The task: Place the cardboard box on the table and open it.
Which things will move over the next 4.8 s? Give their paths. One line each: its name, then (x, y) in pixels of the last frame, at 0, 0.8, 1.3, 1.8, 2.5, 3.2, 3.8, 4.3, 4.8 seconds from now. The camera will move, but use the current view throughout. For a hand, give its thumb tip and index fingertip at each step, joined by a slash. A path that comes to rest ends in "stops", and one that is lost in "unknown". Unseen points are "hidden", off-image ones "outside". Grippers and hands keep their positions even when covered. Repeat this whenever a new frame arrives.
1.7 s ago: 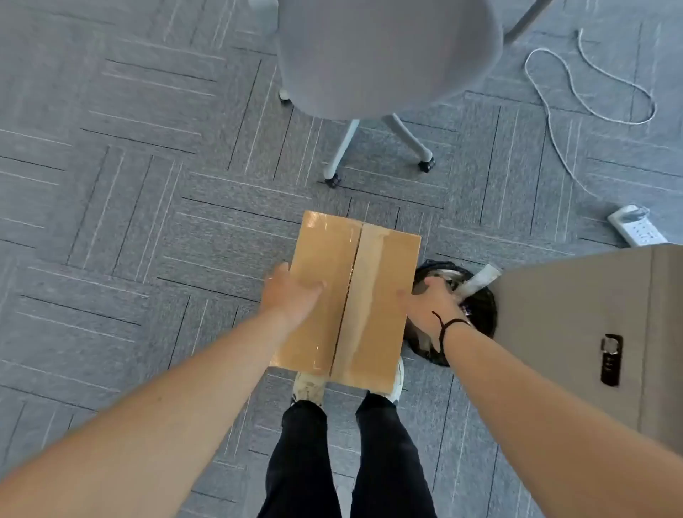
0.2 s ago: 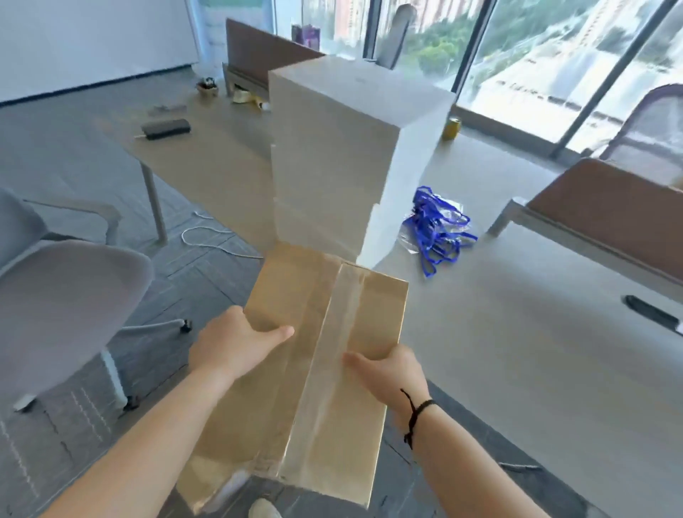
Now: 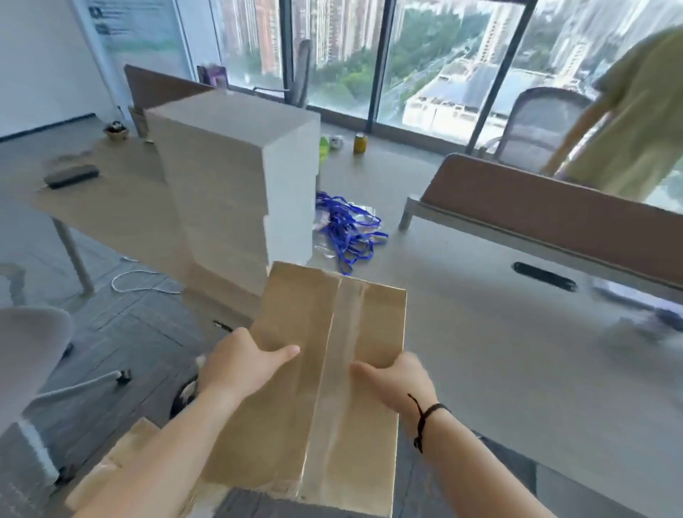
brown cardboard box: (318, 382) (507, 381) (517, 330) (513, 331) (515, 325) (510, 343) (512, 328) (502, 333) (509, 327)
left hand: (303, 343)/(265, 352) (523, 333)/(488, 333) (572, 297)/(561, 274) (551, 299)/(538, 266) (485, 283)/(483, 284) (483, 293)/(474, 286) (502, 247)/(497, 232) (491, 266)/(476, 246) (526, 313)/(520, 297)
right hand: (354, 366)/(368, 372) (575, 367)/(572, 389) (536, 331)/(532, 350) (548, 345)/(542, 355) (601, 339)/(608, 342) (608, 396)/(613, 369) (599, 305)/(603, 290) (572, 300)/(579, 281) (542, 324)/(535, 311)

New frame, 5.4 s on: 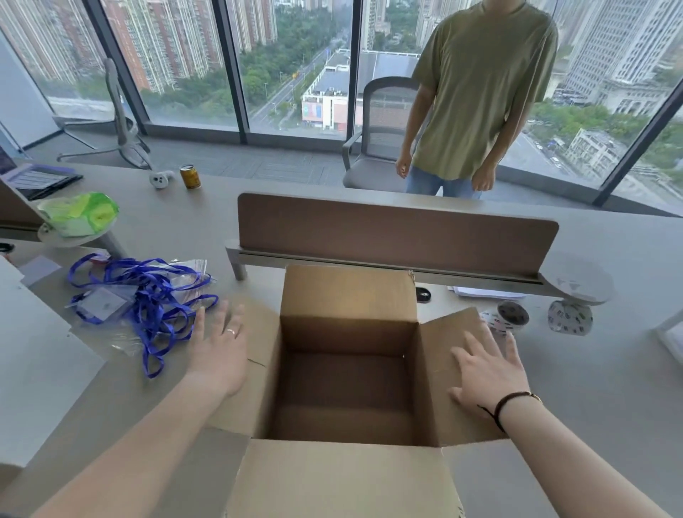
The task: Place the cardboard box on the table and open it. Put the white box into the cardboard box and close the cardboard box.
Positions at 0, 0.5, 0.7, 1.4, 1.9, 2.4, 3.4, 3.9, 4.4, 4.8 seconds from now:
brown cardboard box: (347, 385) (355, 389) (348, 401) stops
white box with a small label: (9, 288) (9, 288) (9, 288) (9, 288) outside outside outside (340, 356) (345, 371) (342, 366)
left hand: (237, 350)/(244, 316) (278, 384)/(261, 349) (276, 367)/(263, 337) outside outside outside (112, 244)/(67, 253) (308, 307)/(271, 319) (301, 367)/(285, 377) (315, 373)/(287, 373)
right hand: (447, 380)/(451, 343) (414, 394)/(432, 351) (364, 373)/(378, 329) outside outside outside (212, 300)/(222, 307) (404, 330)/(406, 335) (387, 373)/(388, 368) (387, 385)/(399, 371)

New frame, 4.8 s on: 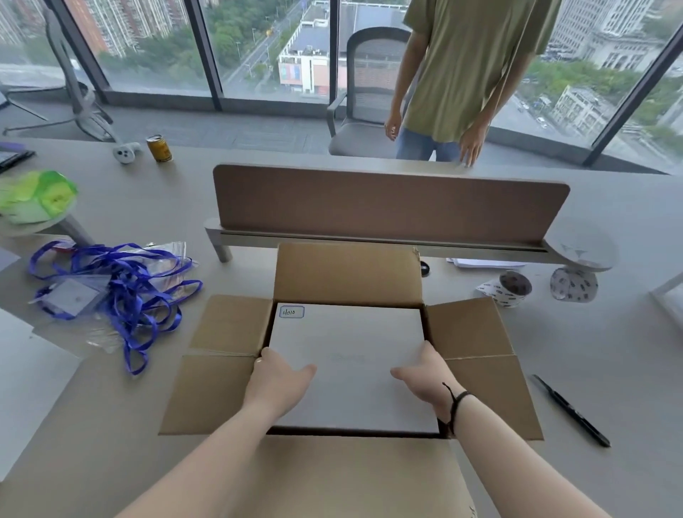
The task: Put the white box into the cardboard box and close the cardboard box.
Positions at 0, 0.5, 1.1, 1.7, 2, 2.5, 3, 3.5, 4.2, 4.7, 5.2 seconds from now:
brown cardboard box: (350, 374) (350, 374) (343, 377) (339, 378) (348, 373) (347, 381) (346, 375) (346, 367) (353, 348) (349, 370) (345, 373)
white box with a small label: (350, 368) (327, 394) (327, 394) (327, 394) (327, 394) (327, 394) (327, 394) (327, 394) (327, 394) hidden hidden
left hand: (315, 364)/(283, 363) (316, 373)/(287, 348) (250, 358)/(221, 335) (255, 334)/(257, 320) (287, 380)/(301, 353) (227, 423)/(244, 387) (251, 409)/(248, 401) (260, 399)/(244, 378) (261, 272)/(280, 280) (286, 344)/(285, 313) (292, 339)/(287, 312)
right hand: (393, 370)/(404, 354) (462, 343)/(480, 316) (377, 379)/(379, 347) (374, 383)/(377, 344) (375, 385)/(380, 347) (453, 424)/(436, 386) (436, 419)/(440, 405) (421, 413)/(430, 405) (445, 275)/(420, 288) (407, 347)/(403, 321) (405, 351)/(412, 325)

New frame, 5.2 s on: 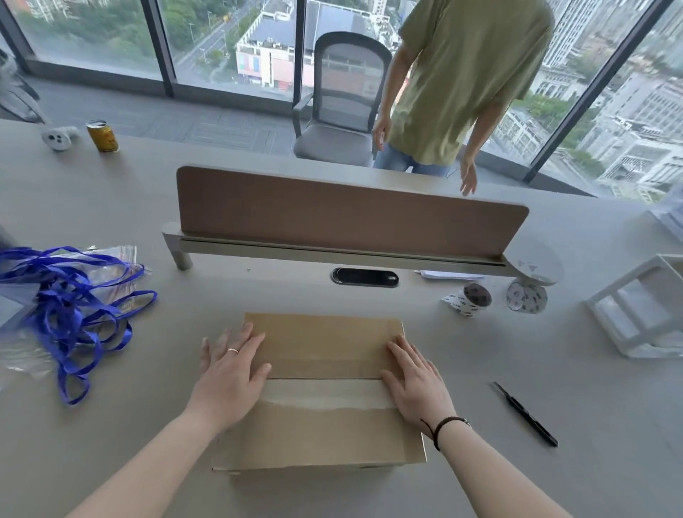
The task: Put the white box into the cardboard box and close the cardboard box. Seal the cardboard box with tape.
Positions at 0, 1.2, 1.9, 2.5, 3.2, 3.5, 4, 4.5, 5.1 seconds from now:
roll of clear tape with white printed core: (526, 297) (533, 297) (552, 306) (576, 291) (417, 327) (318, 375) (267, 379) (287, 371) (311, 368)
left hand: (267, 360)/(261, 330) (512, 297)/(502, 285) (556, 283)/(557, 287) (582, 260)/(582, 258) (398, 282)/(390, 280) (275, 335)/(272, 332) (209, 359)/(209, 363) (215, 358)/(216, 362) (208, 363)/(209, 367)
right hand: (384, 368)/(390, 340) (537, 285)/(545, 284) (554, 284)/(547, 290) (580, 264)/(571, 263) (411, 307)/(397, 292) (290, 365)/(280, 346) (238, 365)/(265, 365) (247, 362)/(289, 350) (255, 357)/(299, 346)

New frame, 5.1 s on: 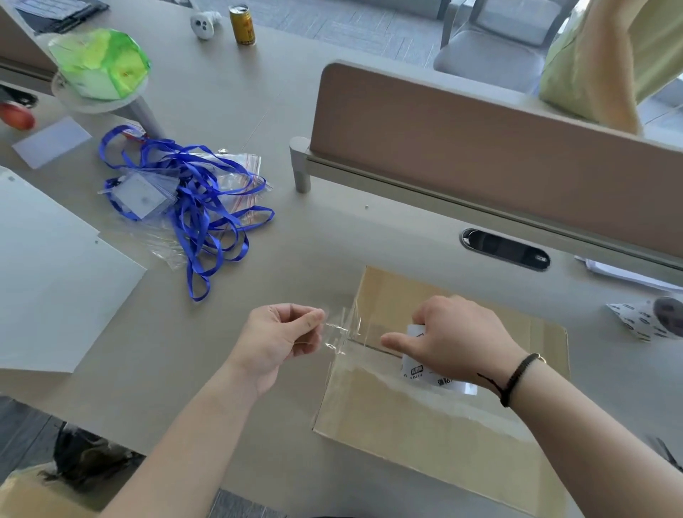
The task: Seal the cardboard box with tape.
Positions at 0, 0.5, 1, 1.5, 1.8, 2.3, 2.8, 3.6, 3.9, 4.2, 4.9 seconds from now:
roll of clear tape with white printed core: (438, 359) (438, 358) (436, 357) (435, 357) (435, 356) (435, 353) (441, 354) (455, 361) (464, 367) stops
left hand: (323, 315)/(323, 320) (327, 332)/(325, 325) (331, 330)/(328, 329) (339, 342)/(333, 330) (338, 351)/(334, 332) (337, 334)/(352, 324) (361, 281)/(368, 300) (373, 278)/(394, 269) (379, 287)/(395, 274) (377, 281)/(394, 273) (381, 300)/(396, 276)
right hand: (380, 331)/(438, 337) (384, 330)/(417, 333) (384, 332)/(410, 324) (386, 332)/(418, 330) (387, 332)/(419, 332) (391, 332)/(421, 332) (381, 331)/(435, 330) (418, 332)/(484, 341) (423, 332)/(487, 343) (422, 325)/(485, 340) (427, 335)/(482, 344)

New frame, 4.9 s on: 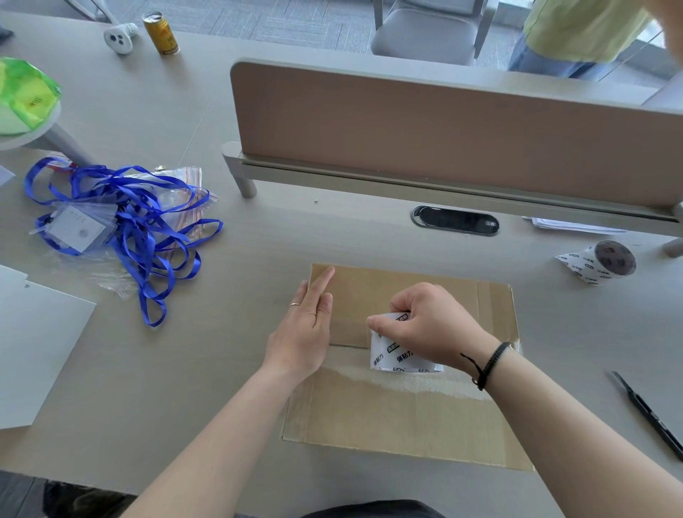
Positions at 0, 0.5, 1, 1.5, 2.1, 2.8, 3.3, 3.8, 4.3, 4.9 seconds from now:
roll of clear tape with white printed core: (407, 343) (403, 343) (399, 343) (463, 349) (540, 361) (583, 369) (578, 371) (566, 372) (560, 373) (560, 371)
left hand: (327, 293)/(338, 267) (353, 300)/(335, 259) (363, 295)/(342, 258) (365, 295)/(347, 258) (371, 297)/(347, 259) (378, 300)/(350, 260) (439, 335)/(398, 282) (433, 332)/(405, 284) (518, 358)/(504, 308) (535, 369)/(527, 317)
right hand: (372, 319)/(420, 319) (363, 321)/(410, 322) (371, 319)/(428, 327) (412, 320)/(478, 324) (496, 345)/(563, 336) (532, 352)/(602, 344) (530, 355)/(596, 344) (519, 357)/(584, 346) (521, 356)/(580, 350) (524, 355)/(564, 360)

